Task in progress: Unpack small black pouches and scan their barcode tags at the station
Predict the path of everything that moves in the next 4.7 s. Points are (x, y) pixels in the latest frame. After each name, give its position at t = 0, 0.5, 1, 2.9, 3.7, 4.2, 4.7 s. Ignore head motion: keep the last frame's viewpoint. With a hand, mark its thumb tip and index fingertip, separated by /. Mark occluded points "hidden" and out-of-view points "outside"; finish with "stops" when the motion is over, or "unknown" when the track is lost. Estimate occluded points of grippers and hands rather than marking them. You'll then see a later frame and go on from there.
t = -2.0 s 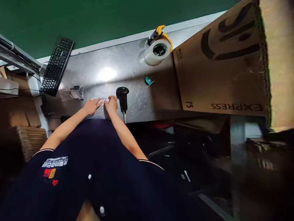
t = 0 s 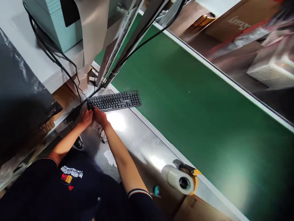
black keyboard: (114, 101) (114, 101) (114, 101) (114, 101) (114, 101) (112, 102) (111, 113)
left hand: (90, 116)/(92, 113) (90, 117)/(93, 113) (90, 117)/(93, 114) (101, 161)/(107, 156) (102, 160)/(109, 158) (105, 164)/(112, 160) (104, 165)/(112, 160)
right hand: (92, 114)/(92, 112) (119, 108)/(118, 104) (117, 107)/(115, 103) (114, 179)/(112, 173) (130, 118)/(132, 111) (138, 104)/(143, 98) (132, 126)/(137, 122)

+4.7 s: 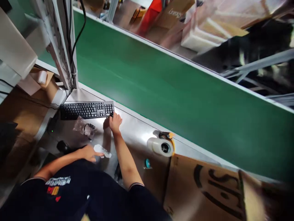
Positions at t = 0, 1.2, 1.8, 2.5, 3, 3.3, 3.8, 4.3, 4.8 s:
left hand: (96, 161)/(103, 154) (92, 158)/(99, 151) (92, 156)/(100, 150) stops
right hand: (111, 116)/(114, 111) (114, 123)/(116, 118) (112, 145)/(111, 140) (104, 115)/(106, 112) (110, 118)/(112, 114) (105, 124)/(105, 119) (103, 118)/(105, 115) (107, 122)/(111, 118) (110, 126)/(111, 122)

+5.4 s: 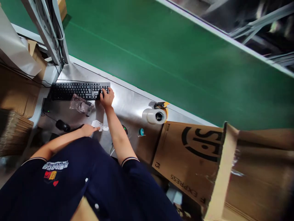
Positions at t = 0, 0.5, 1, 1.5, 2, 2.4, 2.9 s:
right hand: (101, 94)/(102, 90) (109, 96)/(108, 91) (107, 99)/(107, 94) (108, 100)/(108, 94) (108, 96)/(107, 90) (107, 95)/(107, 91) (108, 102)/(109, 95)

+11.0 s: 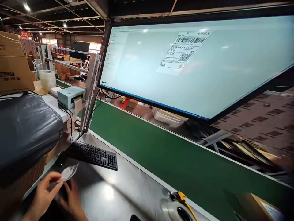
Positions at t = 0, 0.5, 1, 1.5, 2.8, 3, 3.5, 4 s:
clear pouch with black item: (68, 174) (59, 190) (54, 196) (81, 190) (97, 209) (100, 208) outside (100, 220)
left hand: (62, 181)/(60, 179) (52, 187)/(49, 189) (52, 190)/(48, 194) (78, 193)/(77, 195) (104, 210)/(105, 211) (104, 210)/(104, 212) (103, 217)/(102, 220) (97, 213)/(93, 213)

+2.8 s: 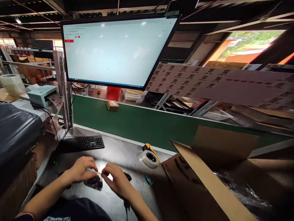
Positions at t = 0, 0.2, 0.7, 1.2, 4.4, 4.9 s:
clear pouch with black item: (95, 180) (96, 178) (95, 183) (98, 179) (92, 160) (92, 160)
black computer mouse: (65, 174) (65, 174) (65, 174) (65, 174) (66, 179) (66, 180)
left hand: (96, 174)/(97, 174) (96, 173)/(96, 175) (96, 177)/(96, 179) (90, 177)/(88, 179) unknown
right hand: (103, 174)/(103, 178) (101, 174)/(101, 176) (99, 179)/(98, 180) (108, 181)/(107, 186) (66, 183)/(68, 173) (66, 184)/(68, 173)

